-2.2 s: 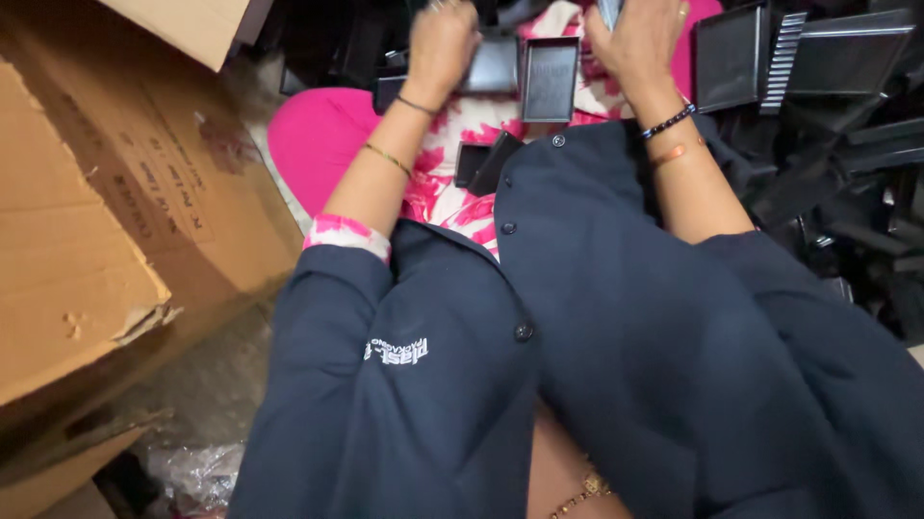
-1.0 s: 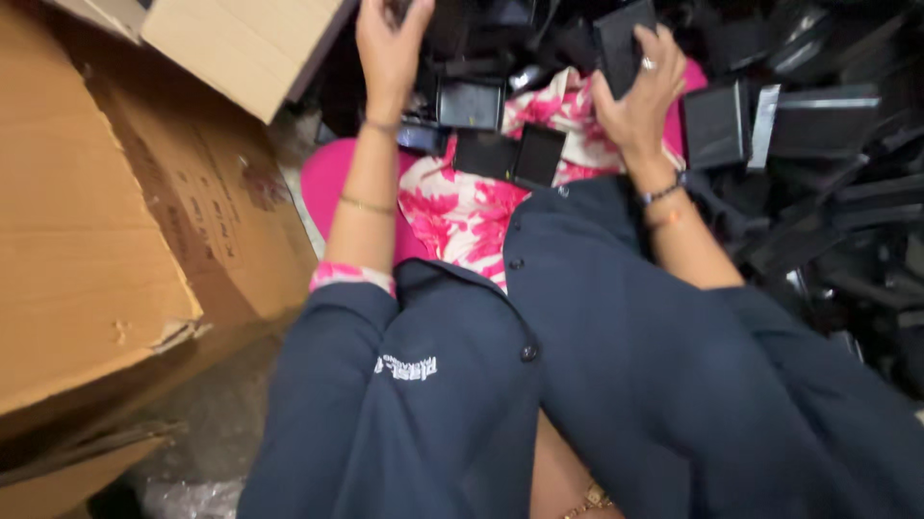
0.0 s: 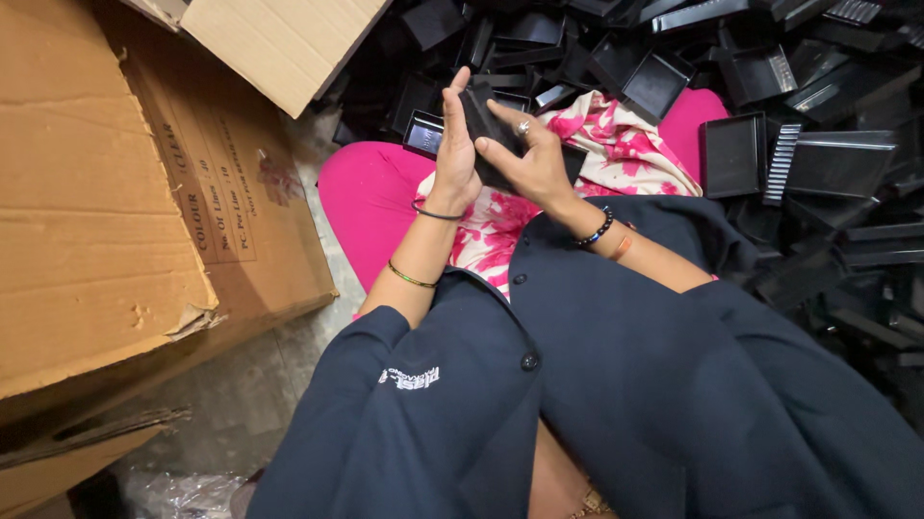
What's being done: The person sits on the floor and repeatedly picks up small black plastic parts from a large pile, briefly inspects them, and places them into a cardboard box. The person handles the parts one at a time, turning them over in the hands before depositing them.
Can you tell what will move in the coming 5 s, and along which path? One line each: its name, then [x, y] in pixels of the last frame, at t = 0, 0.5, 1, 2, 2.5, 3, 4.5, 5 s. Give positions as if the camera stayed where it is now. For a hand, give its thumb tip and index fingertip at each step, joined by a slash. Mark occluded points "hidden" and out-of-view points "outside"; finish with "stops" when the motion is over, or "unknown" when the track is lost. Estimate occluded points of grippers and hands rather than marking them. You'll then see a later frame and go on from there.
black plastic tray: [572, 161] [572, 161] [555, 175] [368, 152] [305, 296] [338, 130] hidden hidden
black plastic tray: [519, 161] [519, 161] [519, 161] [501, 163] [263, 109] [345, 144] hidden hidden
black plastic tray with yellow speck: [508, 98] [508, 98] [508, 98] [508, 98] [508, 98] [508, 98] [493, 119] [345, 149]
left hand: [442, 97]/[467, 72] [484, 115]/[455, 112] [495, 89]/[480, 68] [333, 124]/[339, 108] [295, 287]/[318, 254] [339, 105]/[358, 86] unknown
right hand: [480, 148]/[490, 104] [503, 156]/[504, 127] [575, 149]/[583, 139] [523, 151]/[536, 154] [285, 128]/[268, 117] [389, 167]/[377, 114] [512, 102]/[509, 85] [451, 116]/[453, 106]

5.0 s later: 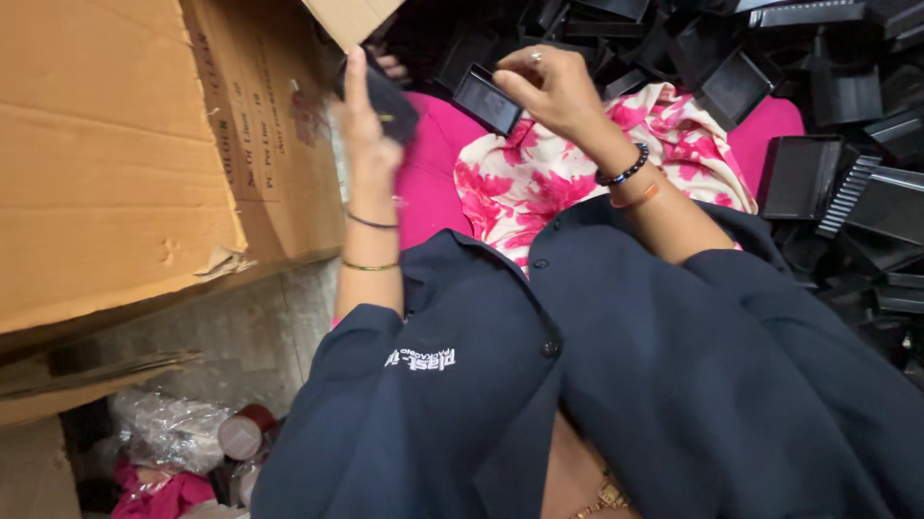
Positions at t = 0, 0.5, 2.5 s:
black plastic tray with yellow speck: [384, 101] [336, 98] [285, 322]
left hand: [365, 51]/[370, 43] [327, 79]/[323, 64] [309, 296]/[287, 302]
right hand: [503, 84]/[506, 72] [500, 119]/[498, 98] [418, 130]/[414, 124]

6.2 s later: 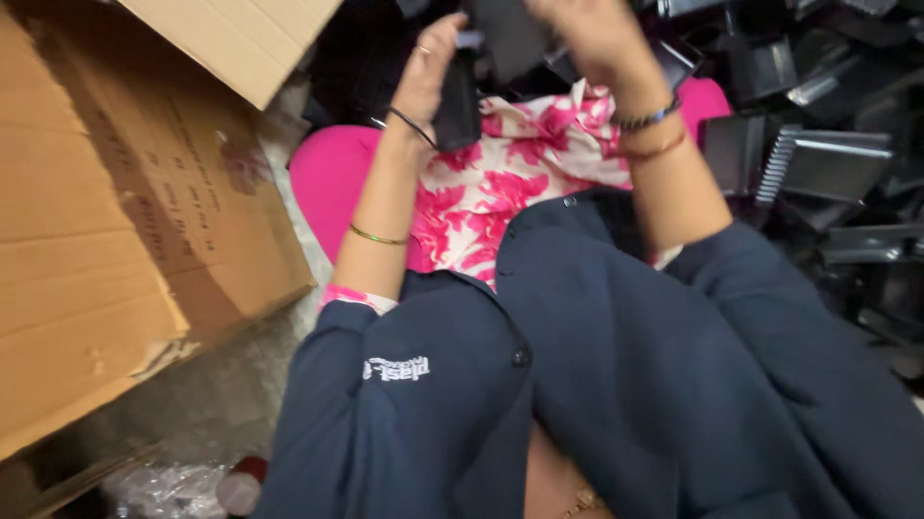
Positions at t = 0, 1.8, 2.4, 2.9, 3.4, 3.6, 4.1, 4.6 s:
black plastic tray: hidden hidden [411, 68] [412, 52] [426, 75] [451, 78] [450, 81] hidden
black plastic case lid: hidden hidden [599, 46] [539, 44] [473, 71] [467, 73] [456, 72] hidden
right hand: [522, 16]/outside [579, 13]/outside [619, 60]/[618, 35] [528, 91]/[538, 28] [466, 106]/[479, 45] [462, 109]/[469, 48] [483, 95]/[482, 54] [547, 49]/[570, 25]

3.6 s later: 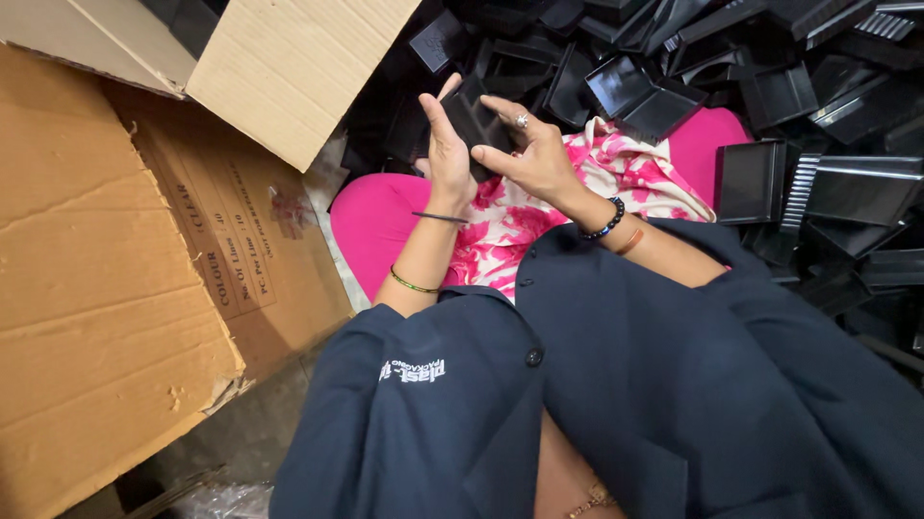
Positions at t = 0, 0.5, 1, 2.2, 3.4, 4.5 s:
black plastic tray: hidden hidden hidden [500, 92] [512, 125] hidden
black plastic case lid: hidden hidden [578, 84] [631, 81] [518, 109] hidden
left hand: [420, 103]/[457, 76] [474, 109]/[458, 72] outside [440, 61]/[502, 32] [501, 89]/[495, 88] [437, 121]/[403, 80]
right hand: [477, 156]/[482, 101] [497, 141]/[495, 103] [559, 91]/[579, 68] [628, 91]/[654, 58] [526, 163]/[532, 130] [584, 63]/[597, 29]

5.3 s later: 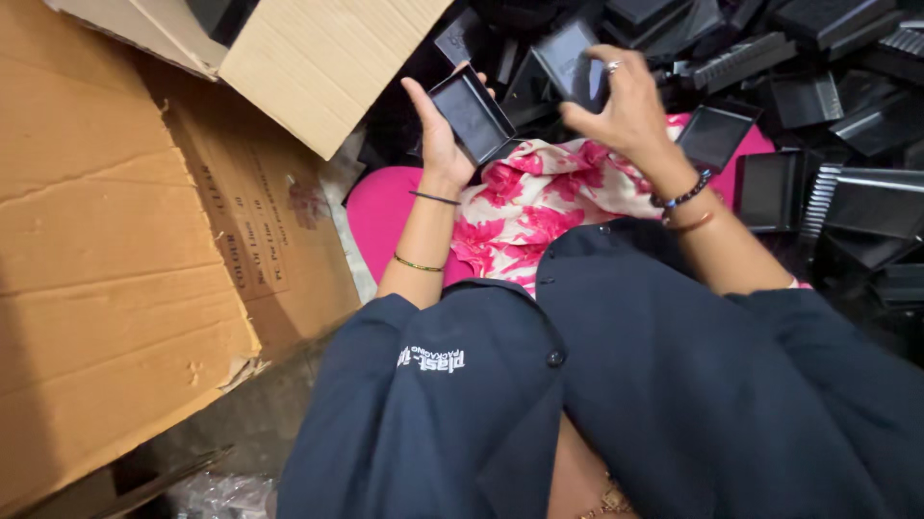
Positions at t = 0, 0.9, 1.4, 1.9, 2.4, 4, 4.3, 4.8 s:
black plastic tray: [471, 115] [498, 132] hidden hidden hidden hidden hidden hidden
black plastic case lid: [573, 62] [503, 122] hidden hidden hidden hidden hidden hidden
black plastic tray: hidden hidden hidden [472, 116] [451, 112] hidden hidden hidden
black plastic tray: [713, 137] [713, 137] [713, 137] [713, 137] [713, 137] [713, 137] [710, 128] [707, 115]
left hand: [404, 76]/[469, 54] [502, 101]/[493, 68] outside [466, 128]/[486, 80] [443, 113]/[452, 64] outside [490, 80]/[460, 55] [506, 130]/[501, 113]
right hand: [567, 110]/[588, 55] [521, 144]/[524, 115] unknown

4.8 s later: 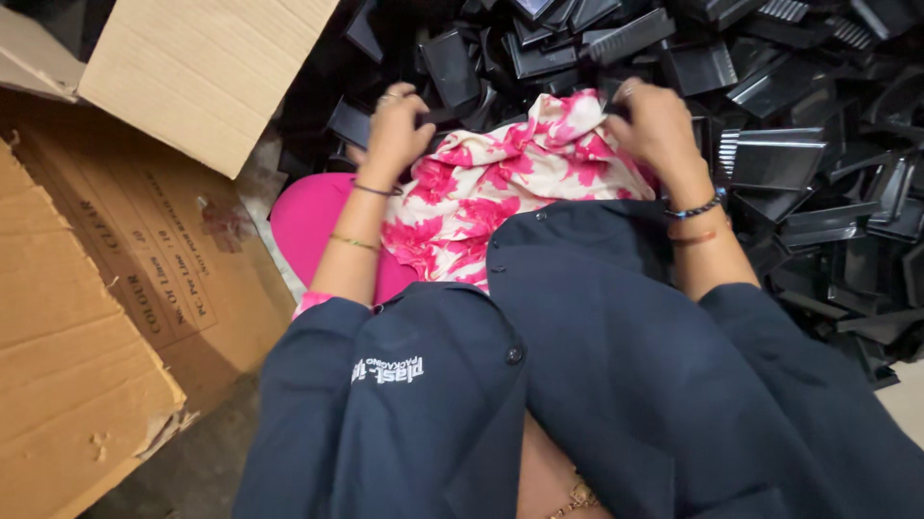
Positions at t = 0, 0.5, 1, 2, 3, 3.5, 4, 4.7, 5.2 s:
black plastic tray: [618, 97] [632, 57] hidden hidden hidden hidden hidden hidden hidden
black plastic tray: [437, 115] [359, 86] [451, 134] [431, 122] [445, 116] hidden hidden hidden hidden
black plastic case lid: hidden hidden [604, 54] [456, 96] [447, 99] hidden hidden hidden hidden
black plastic case lid: hidden hidden hidden hidden hidden [522, 51] [571, 68] [544, 61] [443, 84]
black plastic tray: hidden hidden hidden hidden hidden hidden hidden [366, 87] [418, 101]
left hand: [432, 126]/[424, 109] [309, 54]/[345, 40] [412, 68]/[425, 111] [380, 73]/[427, 56] [372, 70]/[414, 71] outside [377, 55]/[353, 21] [343, 53]/[347, 39] [373, 79]/[405, 49]
right hand: [609, 122]/[618, 104] [636, 79]/[638, 19] [608, 83]/[617, 12] [455, 114]/[460, 79] [464, 132]/[477, 106] [508, 67]/[512, 39] [573, 60]/[573, 36] [537, 97]/[560, 53] [433, 136]/[434, 88]

